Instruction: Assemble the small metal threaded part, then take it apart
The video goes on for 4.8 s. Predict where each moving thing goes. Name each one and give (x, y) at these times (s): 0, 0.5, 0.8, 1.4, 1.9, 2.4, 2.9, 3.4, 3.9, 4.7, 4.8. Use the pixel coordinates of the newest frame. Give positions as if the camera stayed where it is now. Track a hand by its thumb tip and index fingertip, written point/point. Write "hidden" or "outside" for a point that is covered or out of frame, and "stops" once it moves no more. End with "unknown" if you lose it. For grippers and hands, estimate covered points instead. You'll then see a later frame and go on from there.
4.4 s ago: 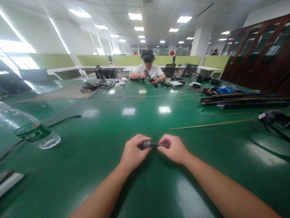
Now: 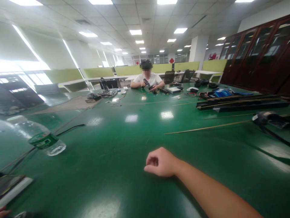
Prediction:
small metal nut: hidden hidden hidden hidden hidden hidden hidden (152, 159) (157, 152) stops
right hand: (144, 171)/(147, 168) (145, 172)/(147, 169) (145, 172)/(147, 169) (151, 165)/(156, 162) (150, 168)/(156, 165) (150, 169)/(156, 166) (150, 169)/(155, 166) (149, 169)/(153, 166) (151, 162)/(153, 160) (153, 158)/(149, 154) (153, 158)/(149, 155)

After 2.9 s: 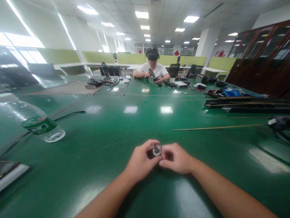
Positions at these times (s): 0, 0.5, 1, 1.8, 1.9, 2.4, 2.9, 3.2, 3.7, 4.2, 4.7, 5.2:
gray metal cylinder with threaded shaft: (157, 150) (155, 151) (154, 149) (154, 149) (154, 149) (154, 149) (153, 148) (152, 147) (150, 146) (149, 145) (146, 143) (139, 132)
small metal nut: hidden (162, 155) (167, 148) (167, 148) (167, 148) (167, 148) (166, 148) (166, 148) (165, 147) (164, 147) stops
left hand: (160, 157)/(161, 145) (155, 154)/(159, 148) (156, 153)/(158, 147) (158, 153)/(159, 146) (158, 153)/(159, 146) (156, 153)/(157, 146) (154, 151)/(155, 145) (153, 151)/(154, 145) (152, 149)/(153, 144) (151, 148)/(152, 143) (148, 146)/(148, 141) (144, 133)/(141, 130)
right hand: (160, 165)/(166, 162) (159, 165)/(163, 162) (160, 157)/(163, 155) (162, 154)/(158, 149) (162, 153)/(158, 149) (162, 152)/(159, 150) (163, 152)/(161, 151) (162, 152)/(162, 151) (162, 151)/(162, 150) (162, 150)/(163, 149) (163, 149)/(163, 148) (160, 150)/(161, 149)

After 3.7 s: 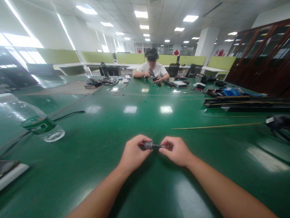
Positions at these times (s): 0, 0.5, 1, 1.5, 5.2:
gray metal cylinder with threaded shaft: (149, 145) (148, 145) (145, 142) (138, 131) (89, 164)
left hand: (151, 148)/(151, 144) (150, 147)/(150, 142) (147, 145)/(147, 140) (143, 132)/(140, 129) (95, 170)/(92, 162)
right hand: (161, 150)/(161, 149) (161, 149)/(161, 148) (161, 148)/(162, 147) (159, 149)/(160, 148) (156, 159)/(167, 164)

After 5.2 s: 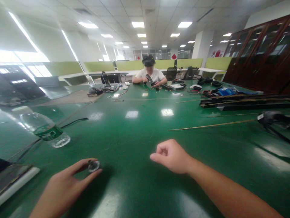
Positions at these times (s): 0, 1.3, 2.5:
gray metal cylinder with threaded shaft: (93, 165) (150, 150) (151, 150)
left hand: (99, 171)/(95, 164) (153, 153)/(155, 148) (154, 153)/(154, 149)
right hand: (150, 157)/(160, 161) (157, 156)/(155, 149) (157, 153)/(156, 152)

